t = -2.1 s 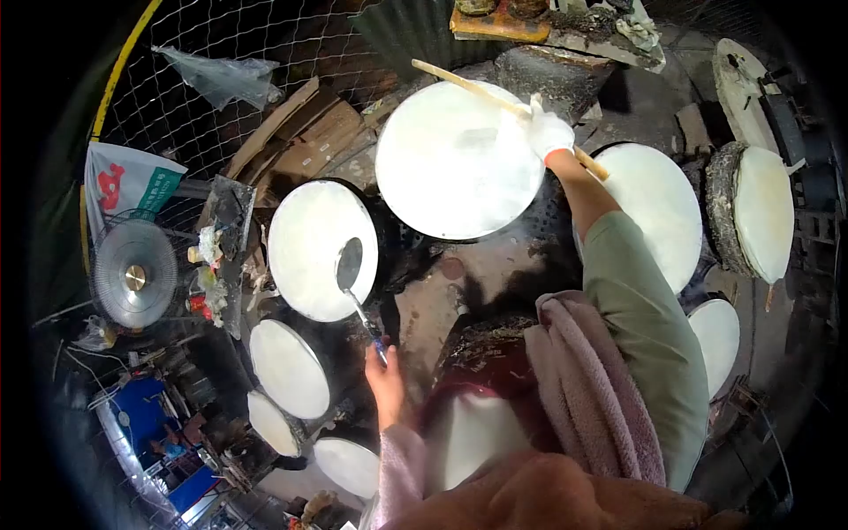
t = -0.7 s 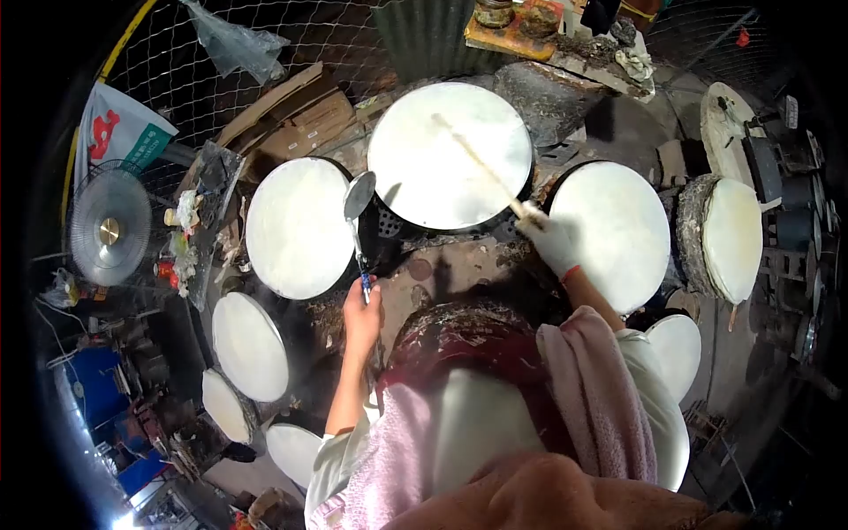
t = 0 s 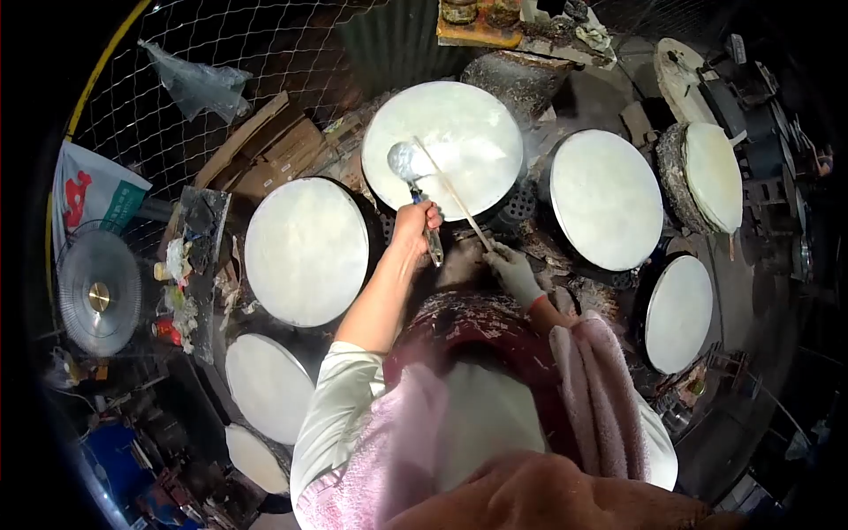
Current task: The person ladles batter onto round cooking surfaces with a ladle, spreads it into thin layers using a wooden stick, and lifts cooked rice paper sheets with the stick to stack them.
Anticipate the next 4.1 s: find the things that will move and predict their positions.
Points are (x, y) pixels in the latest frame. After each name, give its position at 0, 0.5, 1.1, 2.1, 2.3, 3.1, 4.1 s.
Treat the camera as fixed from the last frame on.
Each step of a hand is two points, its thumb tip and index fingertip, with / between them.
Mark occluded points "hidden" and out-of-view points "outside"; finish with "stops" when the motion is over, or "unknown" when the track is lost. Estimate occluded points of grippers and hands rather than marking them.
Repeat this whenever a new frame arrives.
metal ladle with blue-taped handle: (417, 196) (385, 218) (366, 381) outside outside outside (621, 520)
long flat wooden stick: (457, 199) (466, 177) (462, 182) (378, 433) (366, 479) outside (647, 509)
left hand: (430, 201)/(431, 205) (376, 238)/(385, 237) (377, 395)/(388, 386) outside outside outside outside
right hand: (491, 256)/(493, 244) (504, 232)/(502, 222) (499, 229)/(500, 212) (434, 437)/(421, 424) (431, 480)/(408, 468) outside outside/(633, 516)

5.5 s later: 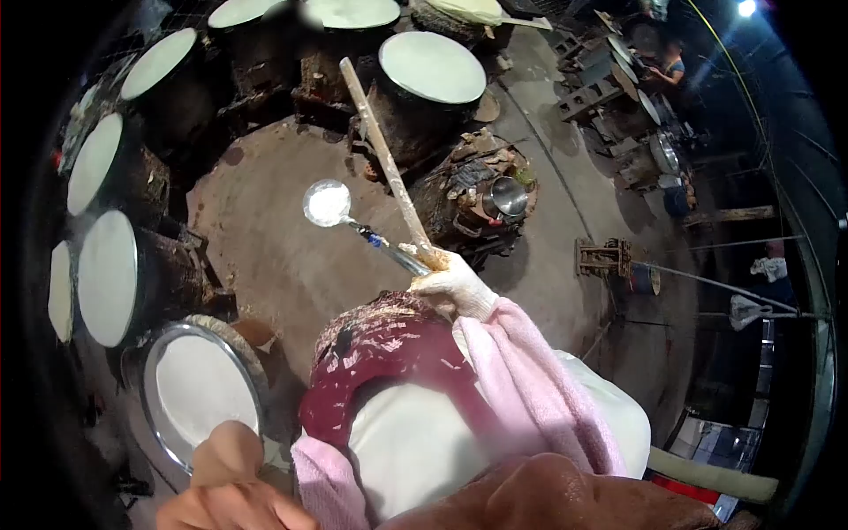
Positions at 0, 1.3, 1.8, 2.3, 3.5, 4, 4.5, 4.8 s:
metal ladle with blue-taped handle: (367, 235) hidden (341, 248) (250, 237) (301, 81) (266, 91) (220, 134) (220, 178)
long flat wooden stick: (390, 170) hidden (347, 177) (266, 171) (440, 92) (432, 90) (356, 80) (375, 55)

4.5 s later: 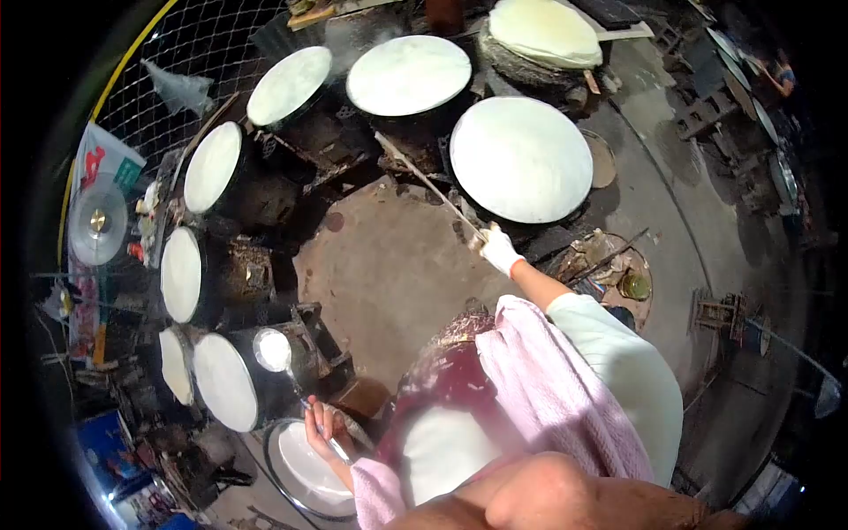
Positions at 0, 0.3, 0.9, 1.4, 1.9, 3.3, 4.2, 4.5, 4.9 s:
metal ladle with blue-taped handle: (299, 394) (317, 436) (318, 472) (319, 486) (327, 488) (355, 468) stops
long flat wooden stick: (436, 191) (451, 155) (393, 302) (435, 312) (387, 339) (381, 363) (396, 344) (387, 358) (384, 364)
left hand: (305, 411)/(312, 399) (326, 453)/(327, 438) (323, 484)/(325, 473) (325, 491)/(327, 486) (332, 488)/(333, 486) (357, 464)/(363, 464) stops
right hand: (482, 243)/(478, 236) (450, 212)/(447, 204) (457, 314)/(453, 310) (483, 339)/(485, 337) (447, 357)/(442, 353) (452, 378)/(452, 380) (464, 351)/(463, 353) (457, 363)/(456, 365) (454, 368)/(452, 370)

